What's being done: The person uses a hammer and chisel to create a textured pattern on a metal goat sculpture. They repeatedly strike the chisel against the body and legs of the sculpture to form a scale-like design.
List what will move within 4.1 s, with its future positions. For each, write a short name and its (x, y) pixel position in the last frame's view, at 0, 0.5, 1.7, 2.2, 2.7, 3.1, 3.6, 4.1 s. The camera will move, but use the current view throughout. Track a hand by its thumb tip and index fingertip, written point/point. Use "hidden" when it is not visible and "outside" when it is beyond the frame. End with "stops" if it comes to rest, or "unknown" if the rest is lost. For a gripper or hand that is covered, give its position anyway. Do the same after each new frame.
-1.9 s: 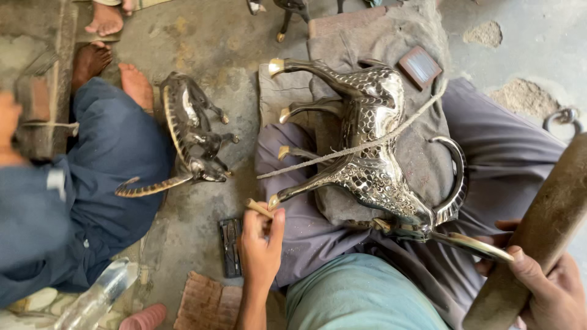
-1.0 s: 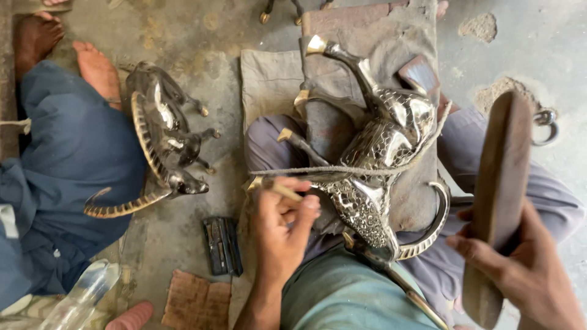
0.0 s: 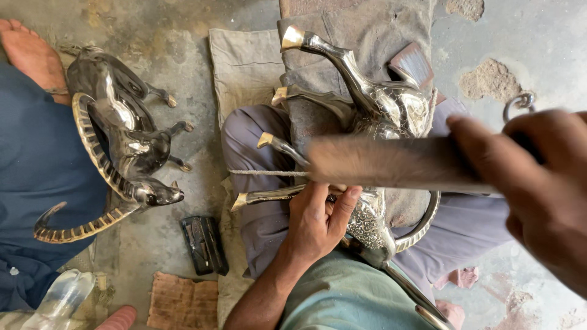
wooden mallet bar: (422, 165) (546, 172) (515, 143) (445, 148) (449, 178) (456, 189) (483, 193) (514, 181)
small chisel: (338, 189) (415, 191) (385, 178) (367, 180) (371, 193) (382, 196) (396, 199) (411, 203)
left hand: (352, 193)/(343, 180) (407, 202)/(432, 177) (389, 200)/(384, 171) (378, 199)/(364, 180) (381, 209)/(375, 185) (378, 215)/(389, 188) (384, 217)/(395, 190) (378, 206)/(406, 195)
right hand: (507, 171)/(461, 116) (514, 213)/(521, 185) (521, 197)/(512, 163) (531, 178)/(498, 138) (520, 189)/(496, 158) (507, 197)/(496, 171) (486, 208)/(489, 192) (468, 223)/(472, 215)

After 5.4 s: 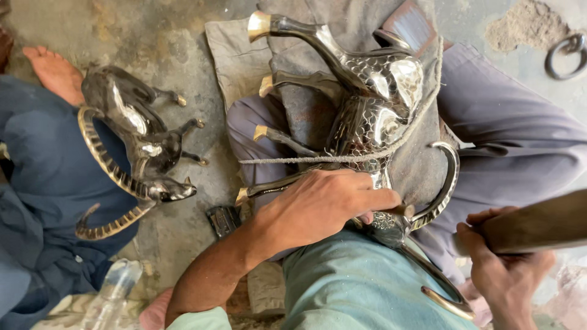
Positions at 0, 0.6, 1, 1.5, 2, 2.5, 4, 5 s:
wooden mallet bar: (532, 227) (512, 130) (435, 108) (360, 109) (386, 137) (365, 137) (430, 94) (426, 104)
small chisel: (400, 210) (306, 182) (316, 181) (316, 174) (318, 176) (322, 175) (330, 180) (331, 179)
left hand: (369, 206)/(393, 200) (325, 190)/(312, 169) (335, 182)/(325, 175) (337, 177)/(326, 172) (336, 180)/(330, 168) (340, 178)/(334, 171) (346, 193)/(335, 178) (346, 186)/(340, 176)
right hand: (467, 226)/(480, 222) (479, 187)/(507, 156) (507, 111)/(465, 75) (441, 136)/(393, 85) (464, 134)/(395, 78) (460, 138)/(402, 93) (488, 130)/(446, 72) (468, 140)/(449, 86)

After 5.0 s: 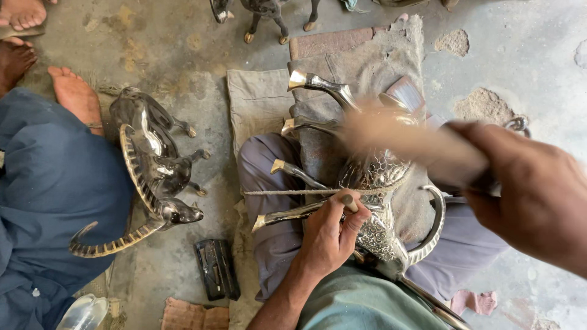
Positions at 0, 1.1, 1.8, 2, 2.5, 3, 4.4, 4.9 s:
wooden mallet bar: (431, 148) (424, 178) (460, 182) (445, 177) (471, 161) (439, 180) (459, 175) (460, 213)
small chisel: (351, 204) (359, 214) (354, 197) (369, 210) (369, 207) (369, 206) (370, 210) (404, 205)
left hand: (365, 210)/(358, 203) (374, 221)/(370, 209) (371, 213)/(360, 201) (380, 223)/(373, 200) (379, 220)/(371, 202) (379, 220)/(374, 202) (381, 223)/(375, 201) (400, 223)/(402, 200)
right hand: (464, 178)/(449, 136) (476, 196)/(457, 152) (504, 201)/(493, 163) (492, 179)/(476, 156) (480, 192)/(471, 164) (491, 184)/(471, 151) (489, 198)/(480, 165) (486, 237)/(487, 216)

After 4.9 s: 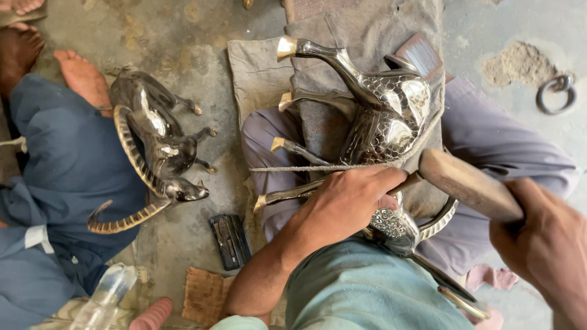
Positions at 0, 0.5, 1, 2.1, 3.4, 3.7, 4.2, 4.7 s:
wooden mallet bar: (475, 188) (520, 218) (515, 231) (452, 128) (392, 187) (365, 184) (365, 192) (369, 204)
small chisel: (405, 182) (284, 220) (297, 234) (324, 210) (335, 210) hidden hidden hidden
left hand: (401, 202)/(403, 177) (301, 224)/(290, 210) (318, 243)/(300, 236) (338, 208)/(328, 201) (348, 200)/(334, 186) (352, 200)/(342, 198) (337, 209)/(329, 202) (350, 203)/(339, 184)
right hand: (503, 214)/(506, 191) (485, 218)/(500, 222) (483, 229)/(497, 229) (505, 140)/(466, 99) (443, 185)/(400, 151) (441, 185)/(394, 147) (443, 188)/(401, 147) (452, 197)/(400, 150)

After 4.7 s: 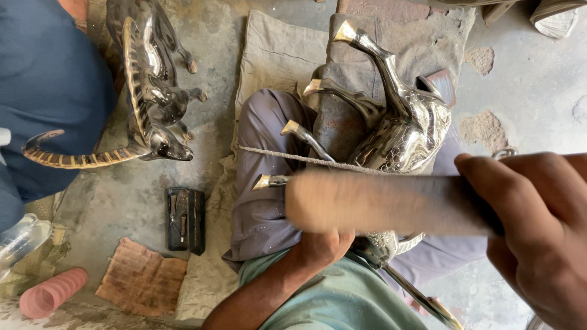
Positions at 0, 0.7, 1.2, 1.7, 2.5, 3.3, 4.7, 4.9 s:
wooden mallet bar: (399, 204) (458, 148) (393, 174) (388, 180) (389, 169) (443, 174) (479, 187) (457, 189)
small chisel: hidden (332, 186) (330, 199) hidden hidden (306, 181) (407, 181) (401, 187)
left hand: (357, 202)/(349, 181) (350, 189)/(339, 182) (349, 193)/(341, 180) (344, 198)/(342, 186) (349, 191)/(343, 182) (323, 184)/(310, 178) (418, 198)/(407, 178) (414, 197)/(396, 186)
right hand: (485, 213)/(455, 158) (526, 161)/(492, 134) (461, 190)/(439, 140) (460, 187)/(438, 141) (469, 187)/(454, 141) (487, 197)/(493, 166) (482, 199)/(494, 176) (477, 203)/(479, 187)

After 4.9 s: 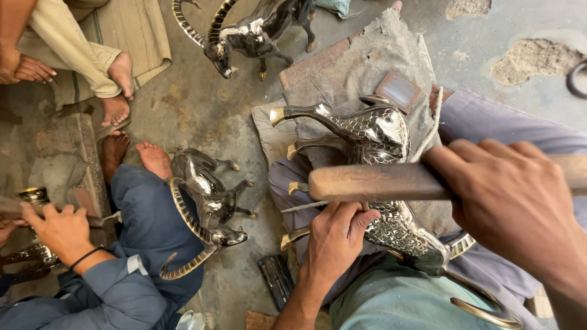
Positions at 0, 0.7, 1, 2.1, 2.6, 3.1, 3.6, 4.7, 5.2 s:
wooden mallet bar: (431, 181) (404, 165) (425, 158) (428, 161) (444, 161) (391, 165) (415, 143) (420, 186) (418, 168)
small chisel: (365, 207) (366, 200) (368, 199) (350, 206) (366, 199) (365, 199) (367, 199) stops
left hand: (379, 211)/(364, 207) (379, 210)/(366, 197) (379, 210)/(367, 194) (367, 215)/(354, 203) (379, 211)/(366, 194) (379, 212)/(366, 195) (377, 214)/(365, 194) (378, 220)/(368, 197) (377, 218)/(370, 194)
right hand: (458, 185)/(452, 169) (446, 178)/(440, 163) (447, 188)/(457, 164) (461, 199)/(469, 169) (465, 172)/(460, 153) (438, 186)/(433, 155) (436, 192)/(454, 165) (459, 200)/(452, 175) (460, 209)/(467, 183)

